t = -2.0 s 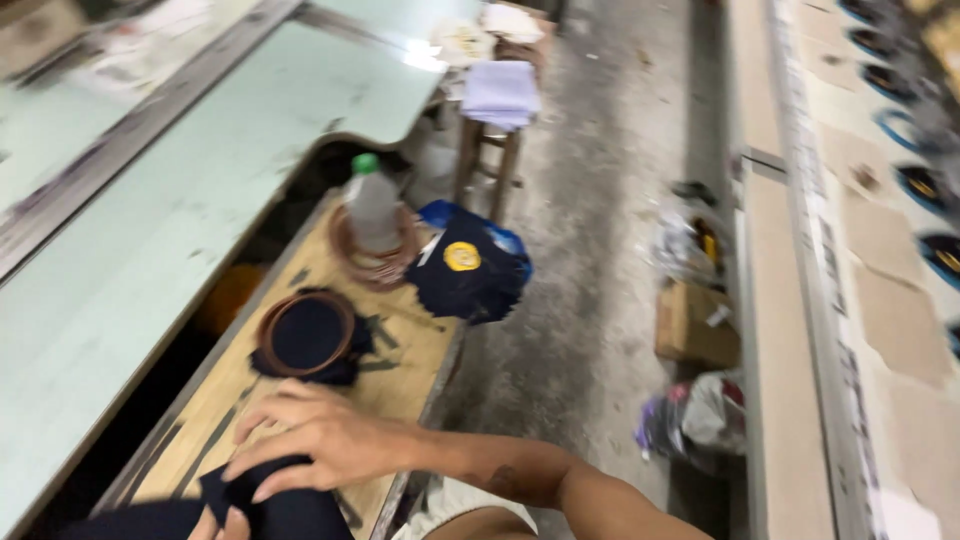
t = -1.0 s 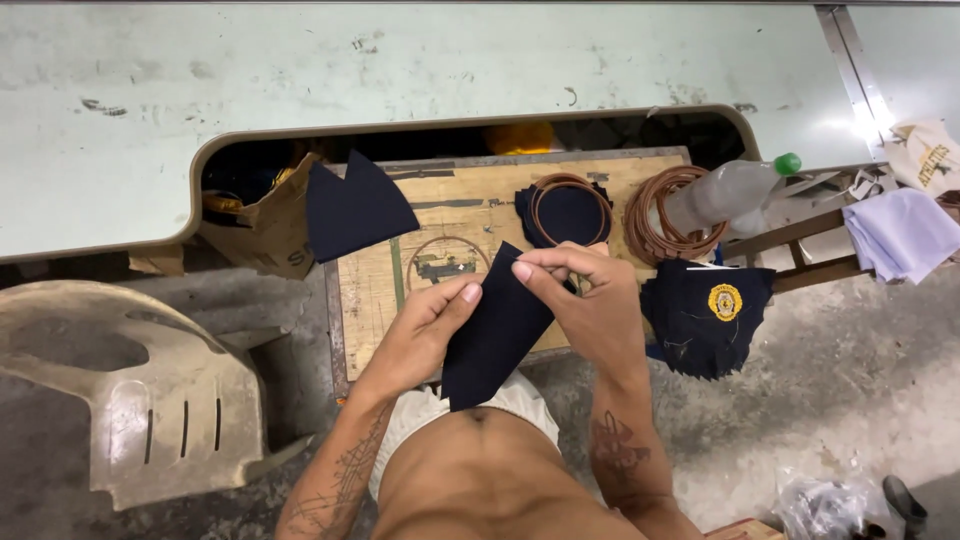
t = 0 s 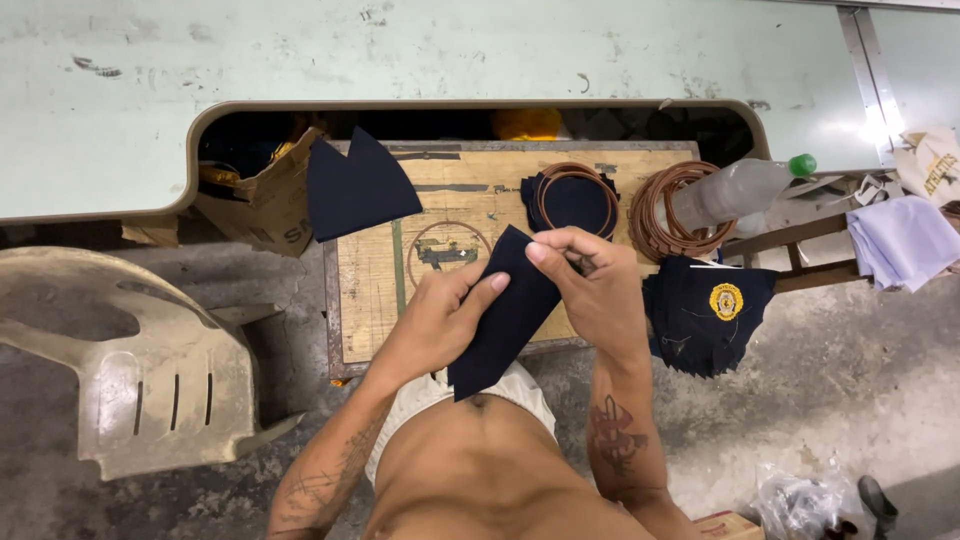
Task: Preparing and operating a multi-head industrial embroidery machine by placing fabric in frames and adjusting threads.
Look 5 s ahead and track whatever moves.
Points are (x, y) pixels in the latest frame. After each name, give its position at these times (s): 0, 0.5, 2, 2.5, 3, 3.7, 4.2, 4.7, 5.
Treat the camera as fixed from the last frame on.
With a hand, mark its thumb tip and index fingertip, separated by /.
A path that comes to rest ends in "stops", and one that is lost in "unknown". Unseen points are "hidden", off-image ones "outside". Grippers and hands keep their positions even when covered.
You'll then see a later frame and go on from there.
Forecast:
navy notched fabric panel: (504, 315) (464, 219) (502, 230) (504, 250) (497, 254) (452, 311) (475, 276) (467, 305) (453, 283)
left hand: (496, 276)/(504, 298) (418, 195)/(448, 212) (460, 218)/(470, 253) (452, 214)/(463, 212) (442, 232)/(452, 228) (453, 248)/(460, 248) (427, 262)/(443, 238) (461, 281)/(467, 278) (411, 285)/(408, 287)
right hand: (529, 245)/(529, 237) (473, 288)/(469, 249) (505, 252)/(519, 196) (549, 246)/(546, 245) (540, 245)/(532, 230) (509, 304)/(523, 324) (493, 259)/(492, 256) (454, 296)/(471, 277) (494, 274)/(502, 271)

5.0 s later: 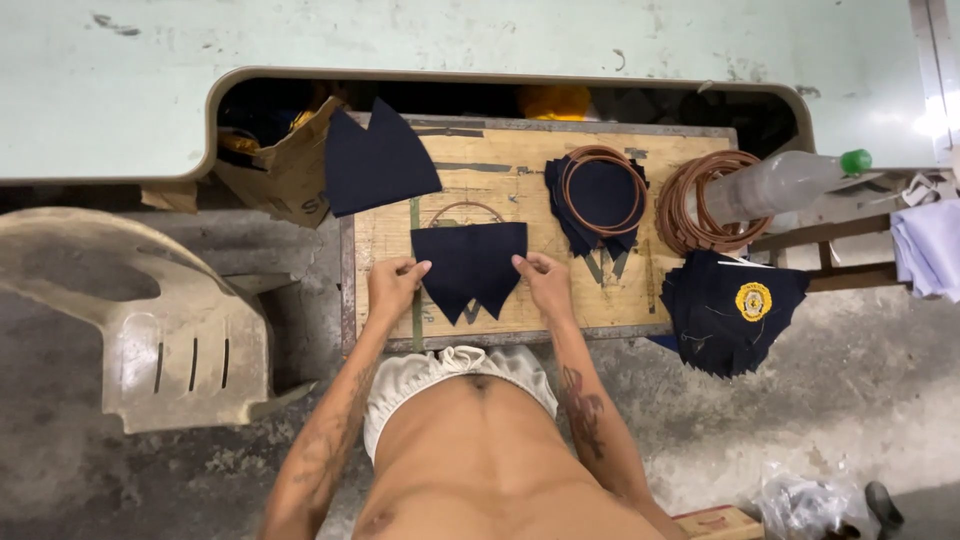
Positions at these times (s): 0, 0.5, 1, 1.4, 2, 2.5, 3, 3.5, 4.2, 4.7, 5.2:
navy notched fabric panel: (470, 266) (465, 260) (466, 258) (476, 259) (480, 261) (475, 257) (474, 255) (461, 234) (464, 257) stops
brown embroidery hoop ring: (605, 192) (605, 192) (605, 192) (605, 192) (607, 197) (470, 249) (471, 244) (462, 223) (465, 242) stops
left hand: (427, 265)/(424, 266) (418, 248)/(412, 247) (424, 251)/(411, 245) (455, 248)/(460, 236) (470, 248)/(472, 236) (452, 235)/(437, 207) (465, 245)/(440, 211) (458, 238)/(440, 204) (433, 253)/(422, 252) (426, 241)/(410, 241) (436, 224)/(441, 217)
right hand: (512, 258)/(520, 256) (507, 253)/(517, 252) (505, 250)/(518, 249) (567, 234)/(570, 234) (647, 220)/(652, 219) (505, 248)/(506, 237) (490, 243)/(505, 225) (457, 232)/(482, 198) (495, 269)/(513, 267) (493, 250)/(512, 261) (488, 227)/(488, 216)

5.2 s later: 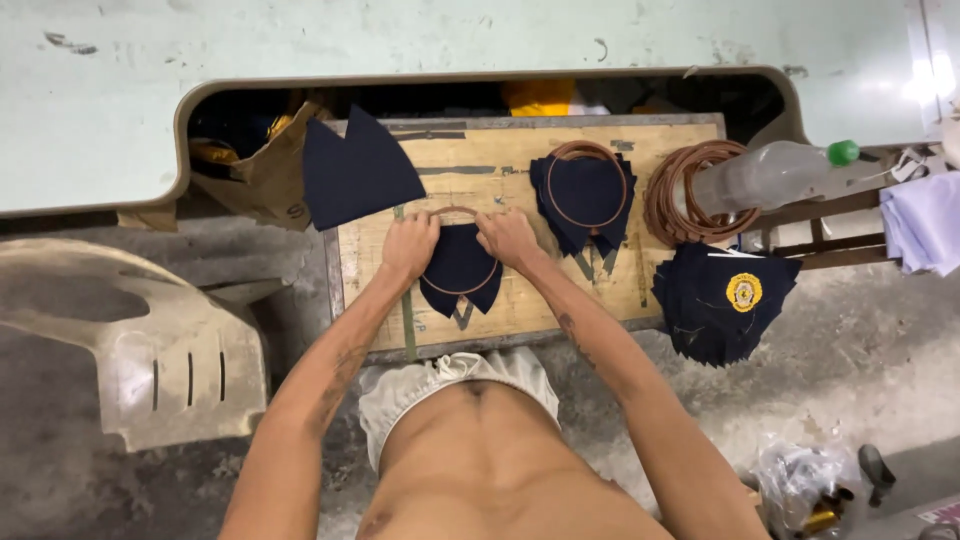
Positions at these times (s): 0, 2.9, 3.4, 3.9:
right hand: (480, 230)/(480, 220) outside outside outside

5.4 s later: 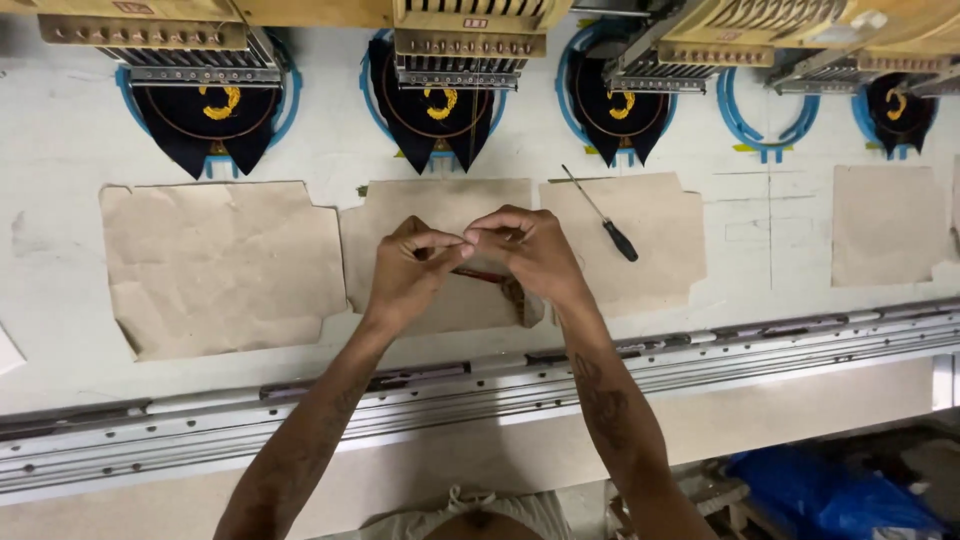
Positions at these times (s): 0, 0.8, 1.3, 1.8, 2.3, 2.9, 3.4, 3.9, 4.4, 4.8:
thin embroidery thread: (471, 222) (450, 83) (471, 48) (468, 47) (477, 50) (474, 56) (474, 61) (459, 135) (476, 87) (476, 88)
left hand: (468, 246)/(465, 245) (442, 117)/(451, 112) (462, 68)/(479, 62) (461, 62)/(471, 64) (459, 63)/(474, 66) (462, 61)/(474, 60) (461, 61)/(472, 64) (468, 137)/(472, 140) (457, 98)/(466, 97) (463, 98)/(463, 100)
right hand: (468, 237)/(466, 232) (451, 73)/(448, 56) (465, 24)/(464, 16) (465, 27)/(462, 20) (476, 33)/(474, 20) (470, 41)/(469, 29) (474, 49)/(476, 37) (457, 128)/(456, 116) (477, 76)/(482, 66) (475, 76)/(479, 70)

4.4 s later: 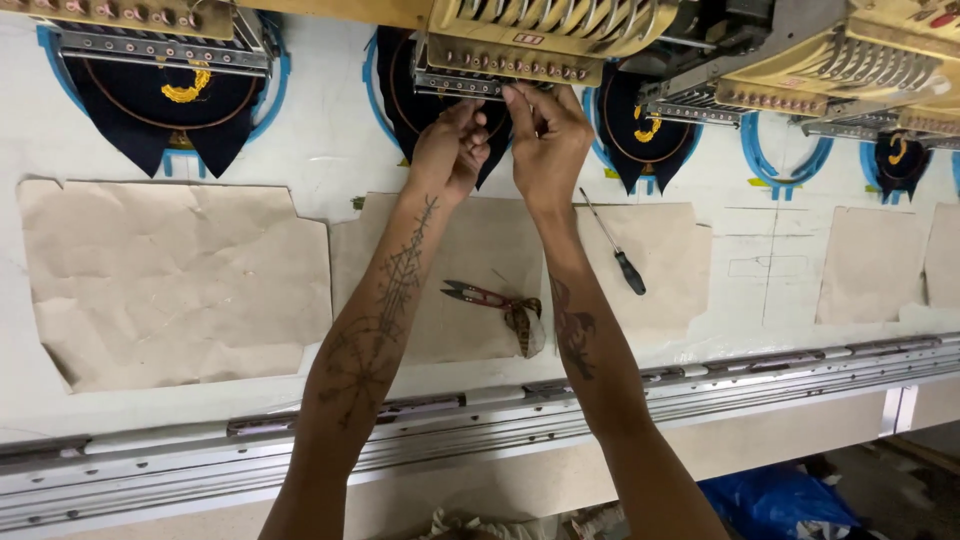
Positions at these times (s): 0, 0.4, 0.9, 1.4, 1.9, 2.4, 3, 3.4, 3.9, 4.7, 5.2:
thin embroidery thread: (499, 98) (498, 97) (488, 96) (456, 173) (471, 108) (475, 109) (475, 111) (475, 110) (474, 111) (470, 115) (472, 101)
left hand: (472, 102)/(482, 102) (477, 101)/(478, 104) (475, 99)/(475, 104) (444, 175)/(448, 178) (453, 128)/(460, 113) (444, 134)/(465, 106) (444, 132)/(470, 105) (445, 133)/(470, 105) (444, 134)/(469, 104) (453, 125)/(463, 115) (467, 95)/(464, 102)
right hand: (509, 92)/(515, 80) (504, 89)/(509, 82) (495, 93)/(501, 80) (460, 187)/(448, 183) (478, 107)/(478, 97) (480, 109)/(481, 99) (481, 111)/(482, 101) (480, 111)/(482, 101) (479, 111)/(482, 102) (478, 103)/(481, 98) (484, 104)/(484, 99)

